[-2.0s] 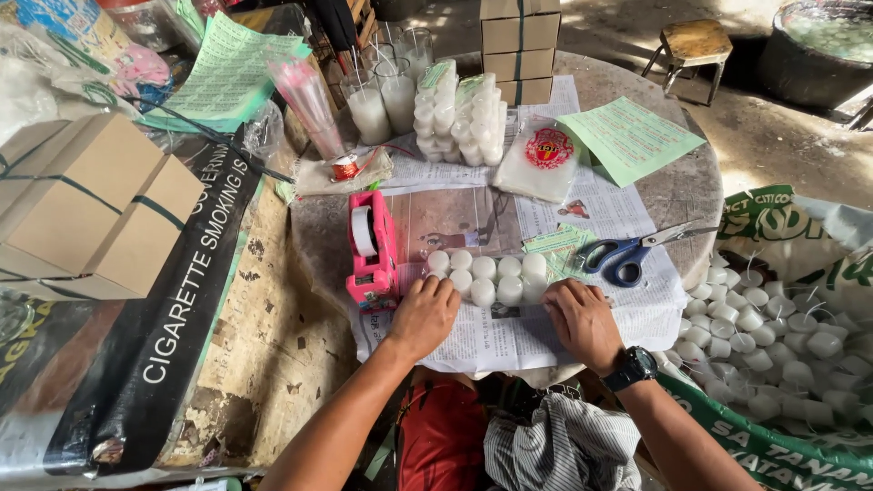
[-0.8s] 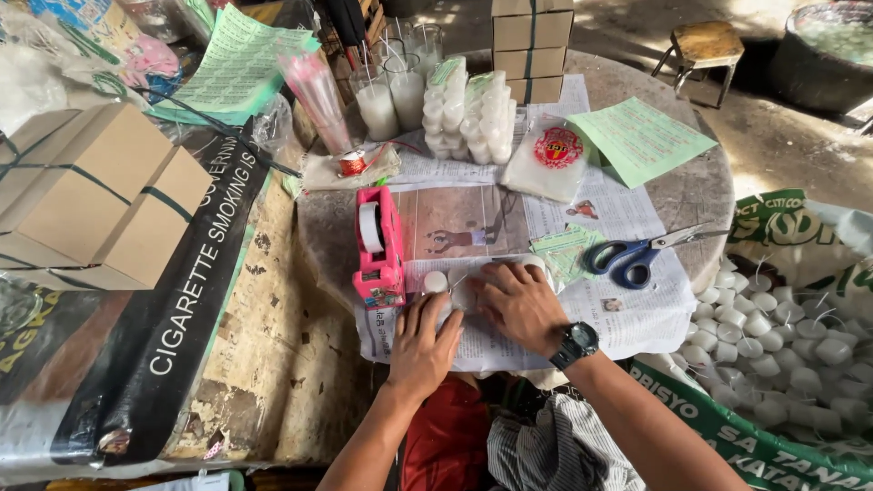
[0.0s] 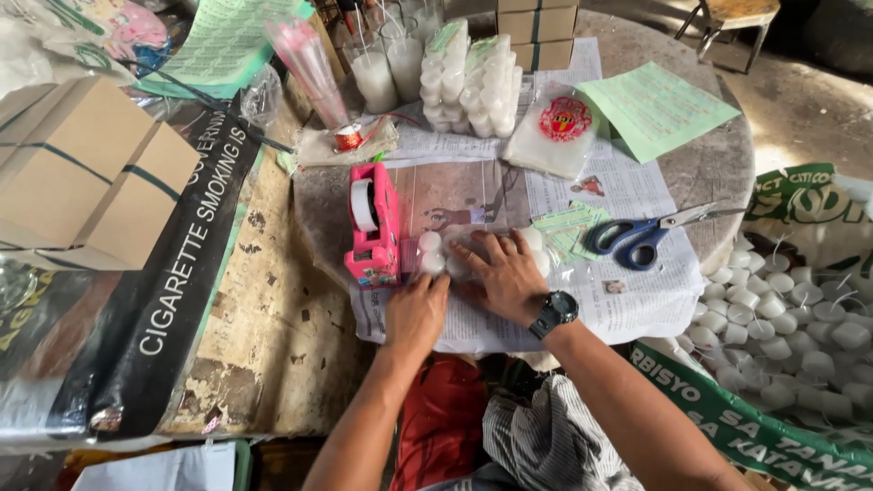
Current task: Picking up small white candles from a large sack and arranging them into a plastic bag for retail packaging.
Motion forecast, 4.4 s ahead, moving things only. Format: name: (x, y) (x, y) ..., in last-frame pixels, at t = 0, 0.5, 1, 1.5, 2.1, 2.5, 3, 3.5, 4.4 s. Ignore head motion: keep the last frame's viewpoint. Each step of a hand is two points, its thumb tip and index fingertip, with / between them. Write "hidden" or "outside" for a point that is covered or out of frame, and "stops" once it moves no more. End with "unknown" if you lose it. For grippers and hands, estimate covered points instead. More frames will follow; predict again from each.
clear plastic bag of white candles: (480, 254) (483, 260) (482, 272) stops
left hand: (446, 291)/(446, 282) (440, 298)/(439, 292) (440, 314)/(429, 308) (450, 309)/(448, 295) (453, 293)/(450, 292) (452, 307)/(436, 311) (448, 310)/(431, 313) (412, 307)/(406, 307) (441, 302)/(438, 301)
right hand: (458, 291)/(451, 244) (538, 300)/(540, 277) (546, 303)/(545, 302) (537, 298)/(539, 301) (539, 294)/(536, 295) (539, 296)/(540, 298) stops

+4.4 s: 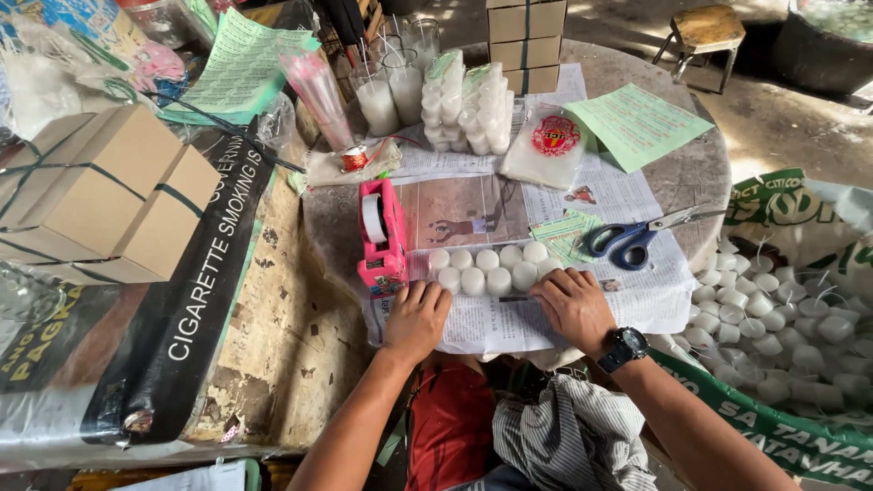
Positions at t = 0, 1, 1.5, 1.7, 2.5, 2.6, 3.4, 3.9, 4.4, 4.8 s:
right hand: (539, 295)/(539, 293) (538, 292)/(545, 291) (550, 297)/(553, 295) (553, 301)/(555, 293) (556, 260)/(539, 246) (555, 261)/(538, 247) (547, 260)/(534, 236) (542, 251)/(546, 236) (552, 256)/(546, 240) (544, 293)/(549, 277)

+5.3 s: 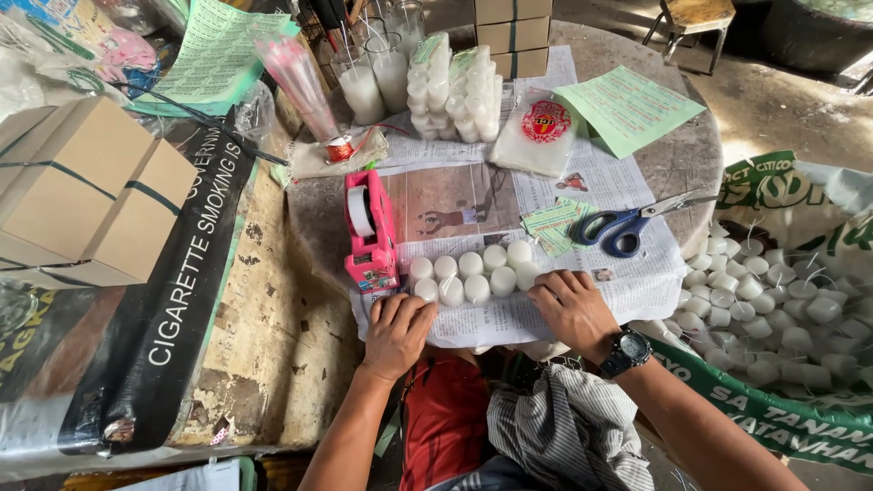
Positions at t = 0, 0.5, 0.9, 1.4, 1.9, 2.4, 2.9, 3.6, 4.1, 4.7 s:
left hand: (434, 312)/(434, 306) (434, 311)/(432, 311) (432, 304)/(428, 307) (433, 309)/(429, 309) (470, 311)/(470, 299) (433, 316)/(425, 306) (425, 313)/(415, 313) (432, 309)/(426, 311) stops

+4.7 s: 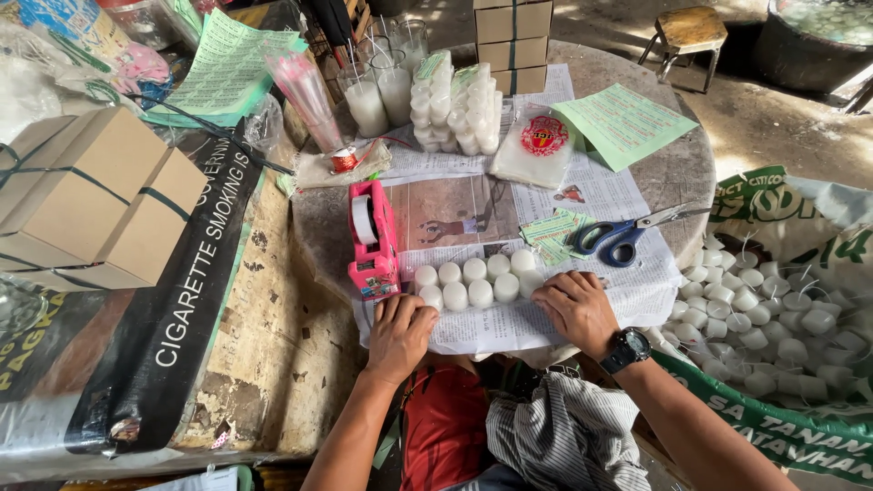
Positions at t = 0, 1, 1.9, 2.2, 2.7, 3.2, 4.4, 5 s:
left hand: (438, 315)/(430, 317) (443, 303)/(432, 307) (442, 309)/(430, 312) (436, 315)/(426, 317) (438, 321)/(424, 312) (440, 319)/(430, 306) (421, 302)/(422, 304) (420, 294)/(418, 302)
right hand: (538, 299)/(537, 296) (540, 296)/(538, 295) (540, 296)/(536, 295) (538, 304)/(536, 303) (536, 307)/(534, 293) (527, 301)/(528, 287) (535, 288)/(537, 284) (534, 282)/(538, 276)

